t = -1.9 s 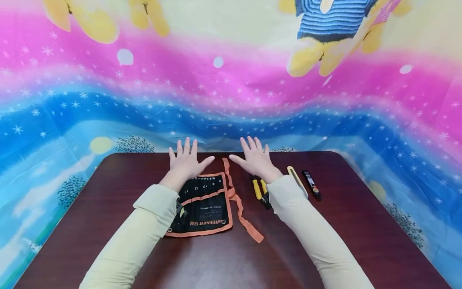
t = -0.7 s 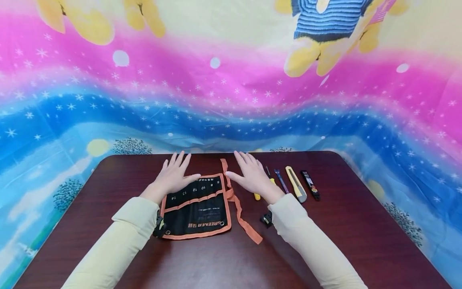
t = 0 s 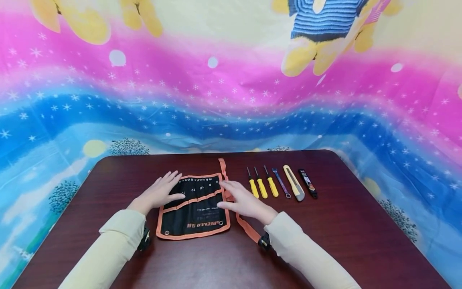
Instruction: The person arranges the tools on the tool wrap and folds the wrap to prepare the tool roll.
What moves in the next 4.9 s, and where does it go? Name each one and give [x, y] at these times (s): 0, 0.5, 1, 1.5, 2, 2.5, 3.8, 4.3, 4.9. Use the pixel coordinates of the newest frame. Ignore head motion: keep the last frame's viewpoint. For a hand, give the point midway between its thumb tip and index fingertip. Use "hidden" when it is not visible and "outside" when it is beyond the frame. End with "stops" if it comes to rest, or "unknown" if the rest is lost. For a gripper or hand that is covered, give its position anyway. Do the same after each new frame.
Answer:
black tool wrap with orange trim: [193, 206] [193, 207] [193, 207] [190, 209] [185, 213] [182, 217] [194, 211] [200, 208] [200, 207]
left hand: [184, 185] [181, 192] [180, 194] [174, 200] [165, 209] [163, 210] [175, 217] [180, 218] unknown
right hand: [220, 193] [221, 217] [221, 220] [219, 217] [216, 214] [218, 213] [218, 198] [223, 201] [224, 200]

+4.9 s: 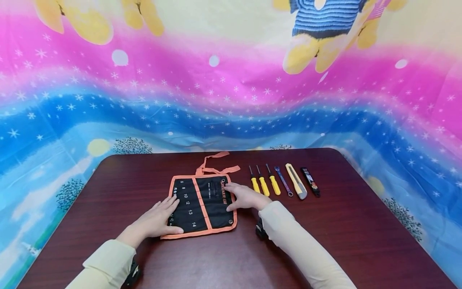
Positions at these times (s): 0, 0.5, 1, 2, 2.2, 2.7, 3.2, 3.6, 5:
slim black blade case: [310, 181] [310, 181] [310, 181] [310, 181] [310, 181] [310, 180] [309, 180] [312, 181] [269, 162]
right hand: [226, 199] [233, 186] [256, 166] [310, 169] [315, 175] [315, 183] [316, 186] [318, 187] [277, 168]

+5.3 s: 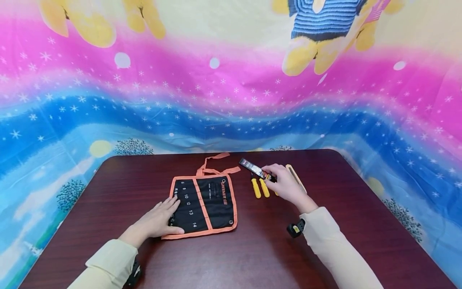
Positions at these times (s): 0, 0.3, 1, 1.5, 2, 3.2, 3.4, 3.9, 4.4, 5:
slim black blade case: [256, 170] [245, 181] [230, 211] [229, 216] [227, 220] [217, 223] [218, 223] [218, 223] [216, 223] [214, 223]
right hand: [265, 176] [254, 186] [239, 213] [238, 219] [236, 222] [219, 224] [224, 224] [226, 225] [220, 225] [212, 225]

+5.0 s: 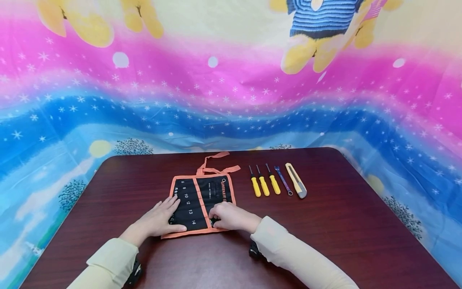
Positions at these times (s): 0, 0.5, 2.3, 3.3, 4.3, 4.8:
right hand: [212, 224] [214, 221] [277, 161] [301, 173] [301, 184] [301, 187]

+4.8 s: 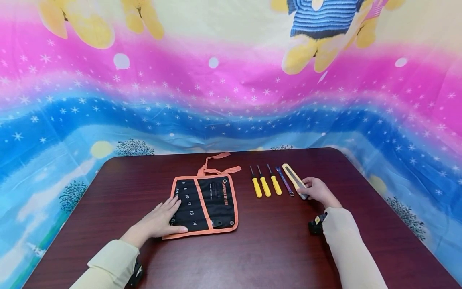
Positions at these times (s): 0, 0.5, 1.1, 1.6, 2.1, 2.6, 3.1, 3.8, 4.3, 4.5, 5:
yellow utility knife: [295, 181] [297, 181] [294, 175] [280, 170] [264, 172] [249, 182] [238, 197] [233, 210] [231, 210] [227, 209] [222, 209]
right hand: [303, 187] [303, 186] [301, 179] [289, 175] [274, 177] [260, 185] [249, 197] [243, 208] [238, 207] [237, 208] [232, 209]

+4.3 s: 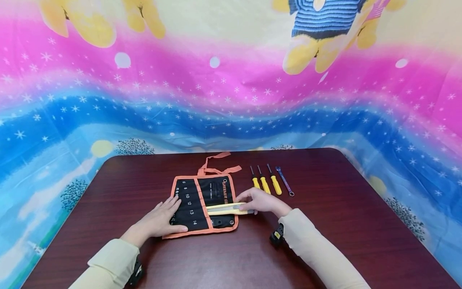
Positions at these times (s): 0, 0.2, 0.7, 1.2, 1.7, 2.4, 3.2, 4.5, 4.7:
yellow utility knife: [231, 210] [227, 209] [223, 209] [220, 210] stops
right hand: [239, 206] [238, 208] [232, 209] [227, 210] [220, 211] [216, 211] [215, 210] [241, 168] [248, 165]

